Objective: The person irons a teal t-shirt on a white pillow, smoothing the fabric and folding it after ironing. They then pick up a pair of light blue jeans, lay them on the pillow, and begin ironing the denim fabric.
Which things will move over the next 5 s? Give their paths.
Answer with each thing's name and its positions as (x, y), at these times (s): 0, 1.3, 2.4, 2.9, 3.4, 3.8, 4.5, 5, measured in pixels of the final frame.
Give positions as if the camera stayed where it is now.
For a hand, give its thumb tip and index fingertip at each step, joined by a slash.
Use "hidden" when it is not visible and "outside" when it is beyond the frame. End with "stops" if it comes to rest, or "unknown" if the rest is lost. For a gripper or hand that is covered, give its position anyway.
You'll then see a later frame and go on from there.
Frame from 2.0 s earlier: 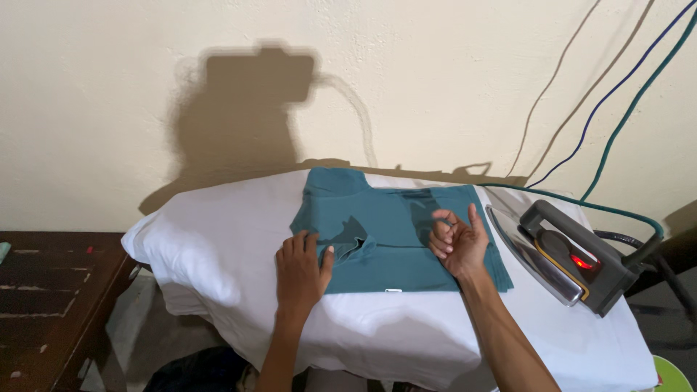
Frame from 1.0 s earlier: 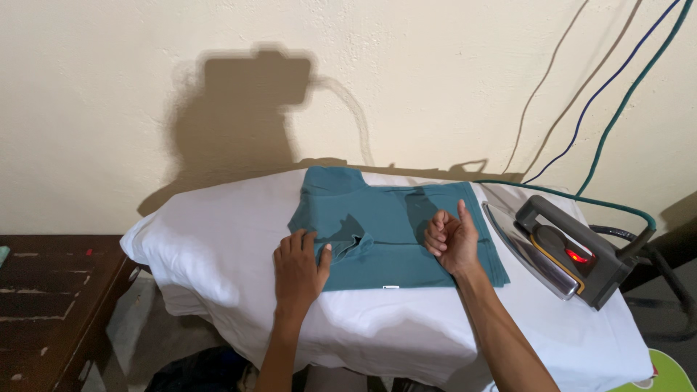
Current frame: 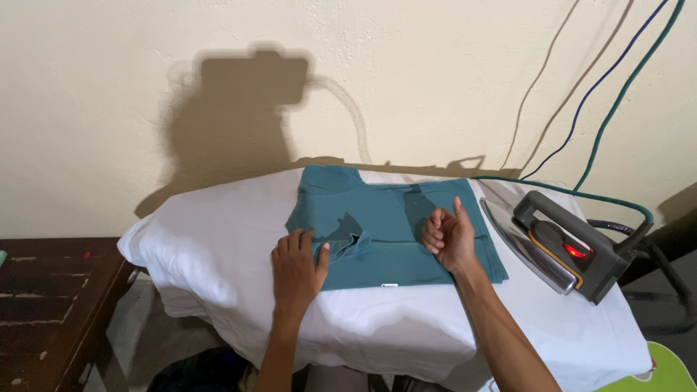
teal t-shirt: (390, 233) (390, 233) (389, 241) (384, 252) (382, 252) (386, 254) (380, 253) (380, 253)
grey clothes iron: (560, 247) (560, 247) (560, 247) (560, 247) (560, 247) (560, 247) (560, 247) (537, 246)
left hand: (326, 247)/(311, 234) (327, 253)/(309, 227) (318, 175)/(314, 173) (295, 254)/(312, 240) (297, 242)/(297, 226) (310, 219)/(305, 211) (372, 249)/(354, 218) (347, 272)/(322, 243)
right hand: (461, 198)/(442, 226) (445, 200)/(434, 225) (436, 200)/(429, 193) (473, 241)/(463, 234) (477, 246)/(466, 233) (475, 241)/(467, 230) (425, 239)/(425, 218) (504, 217)/(538, 210)

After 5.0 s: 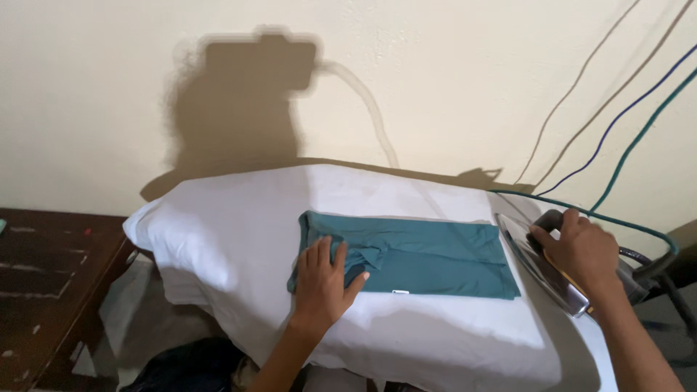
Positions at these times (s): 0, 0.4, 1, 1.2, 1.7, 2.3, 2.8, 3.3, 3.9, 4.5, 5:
grey clothes iron: (566, 265) (464, 234) (358, 213) (363, 214) (455, 238) (415, 225) (359, 215) (417, 231) (392, 227) (487, 227) (489, 250)
left hand: (366, 276)/(341, 244) (357, 294)/(339, 261) (363, 294)/(340, 269) (364, 292)/(342, 270) (388, 275)/(377, 257) (378, 268)/(373, 265) (383, 272)/(374, 273) (325, 229)/(321, 221) (311, 230)/(311, 217) (320, 230)/(312, 221) (385, 242)/(368, 213)
right hand: (531, 231)/(567, 226) (447, 221)/(462, 203) (336, 217)/(349, 186) (344, 216)/(360, 185) (434, 238)/(444, 212) (393, 229)/(414, 206) (339, 219)/(357, 192) (395, 234)/(414, 210) (365, 227)/(384, 204) (454, 224)/(468, 205) (464, 247)/(485, 228)

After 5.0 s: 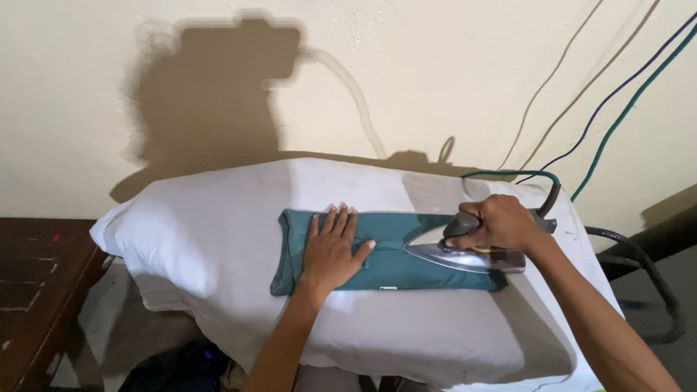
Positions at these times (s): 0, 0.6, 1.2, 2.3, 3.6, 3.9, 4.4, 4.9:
grey clothes iron: (477, 245) (437, 244) (507, 234) (338, 239) (395, 252) (406, 251) (406, 251) (400, 244)
left hand: (371, 242)/(352, 212) (369, 235)/(338, 202) (365, 235)/(333, 204) (299, 273)/(252, 253) (319, 263)/(275, 234) (317, 265)/(280, 238) (318, 264)/(281, 242) (296, 266)/(270, 247)
right hand: (452, 243)/(472, 221) (398, 232)/(423, 221) (467, 211)/(496, 207) (301, 235)/(324, 212) (352, 230)/(383, 216) (338, 234)/(360, 191) outside/(244, 366) (371, 220)/(403, 214)

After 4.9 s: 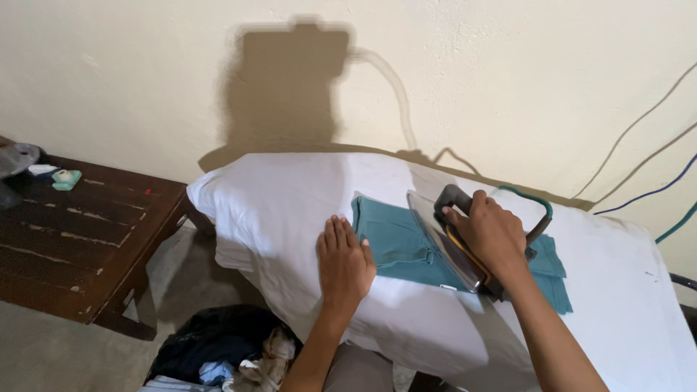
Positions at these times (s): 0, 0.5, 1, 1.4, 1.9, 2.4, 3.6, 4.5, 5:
teal t-shirt: (455, 254) (455, 254) (455, 254) (455, 254) (455, 254) (455, 254) (411, 244) (485, 252) (486, 252)
grey clothes iron: (468, 240) (404, 214) (528, 234) (525, 254) (506, 247) (584, 267) (643, 285) (651, 281) (651, 281)
left hand: (364, 242)/(343, 221) (366, 242)/(342, 217) (416, 233)/(410, 209) (409, 235)/(405, 207) (415, 229)/(409, 202) (471, 280)/(450, 221) (332, 231)/(372, 227) (446, 259)/(442, 229) (452, 268)/(446, 230)
right hand: (443, 211)/(475, 212) (377, 205)/(408, 188) (505, 221)/(526, 201) (504, 246)/(537, 235) (481, 240)/(516, 230) (559, 249)/(597, 248) (605, 256)/(664, 252) (532, 247)/(535, 226) (488, 245)/(504, 217)

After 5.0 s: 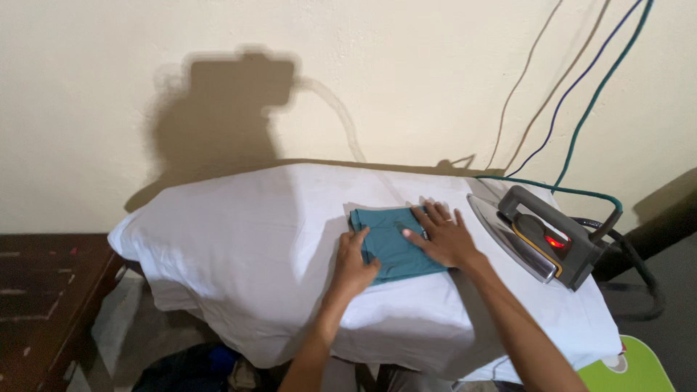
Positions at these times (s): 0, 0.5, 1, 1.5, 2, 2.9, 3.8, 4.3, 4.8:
teal t-shirt: (401, 242) (396, 244) (396, 244) (396, 244) (396, 244) (396, 244) (397, 223) (377, 242) (365, 242)
grey clothes iron: (536, 236) (524, 242) (417, 240) (419, 258) (408, 271) (462, 224) (502, 234) (502, 234) (451, 233)
left hand: (376, 264)/(365, 229) (384, 284)/(382, 269) (377, 295)/(373, 283) (375, 290)/(372, 281) (354, 252)/(340, 227) (400, 249)/(374, 224) (357, 215)/(384, 219) (356, 238)/(345, 227) (378, 297)/(372, 277)
right hand: (405, 235)/(416, 206) (497, 215)/(532, 218) (378, 221)/(409, 214) (379, 234)/(407, 230) (367, 257)/(399, 243) (430, 203)/(456, 198) (413, 218)/(417, 204) (461, 233)/(468, 209) (427, 228)/(459, 216)

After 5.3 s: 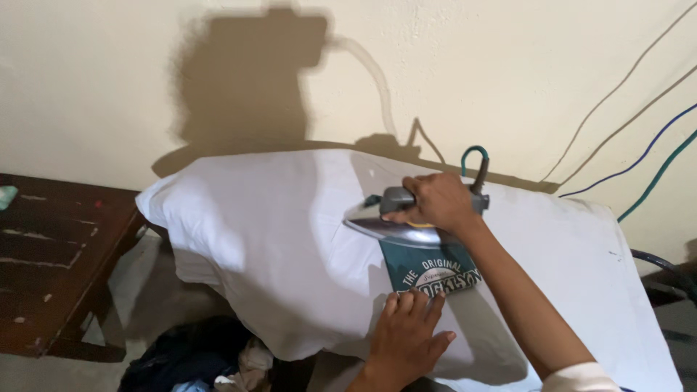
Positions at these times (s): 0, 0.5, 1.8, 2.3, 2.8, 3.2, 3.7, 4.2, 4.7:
teal t-shirt: (425, 248) (425, 248) (425, 248) (425, 248) (419, 239) (417, 242) (416, 251) (391, 265) (391, 265)
grey clothes iron: (416, 218) (413, 209) (404, 204) (470, 210) (529, 246) (577, 291) (577, 291) (547, 266) (512, 322)
left hand: (454, 337)/(441, 292) (453, 334)/(437, 290) (449, 335)/(424, 288) (446, 330)/(427, 291) (434, 291)/(438, 263) (434, 281)/(434, 276) (446, 277)/(426, 232) (386, 285)/(371, 250) (376, 281)/(364, 245)
right hand: (386, 221)/(415, 194) (380, 208)/(410, 188) (370, 205)/(402, 178) (432, 184)/(471, 182) (484, 209)/(520, 211) (492, 271)/(518, 253) (465, 232)/(449, 233) (533, 224)/(559, 210) (475, 290)/(509, 286)

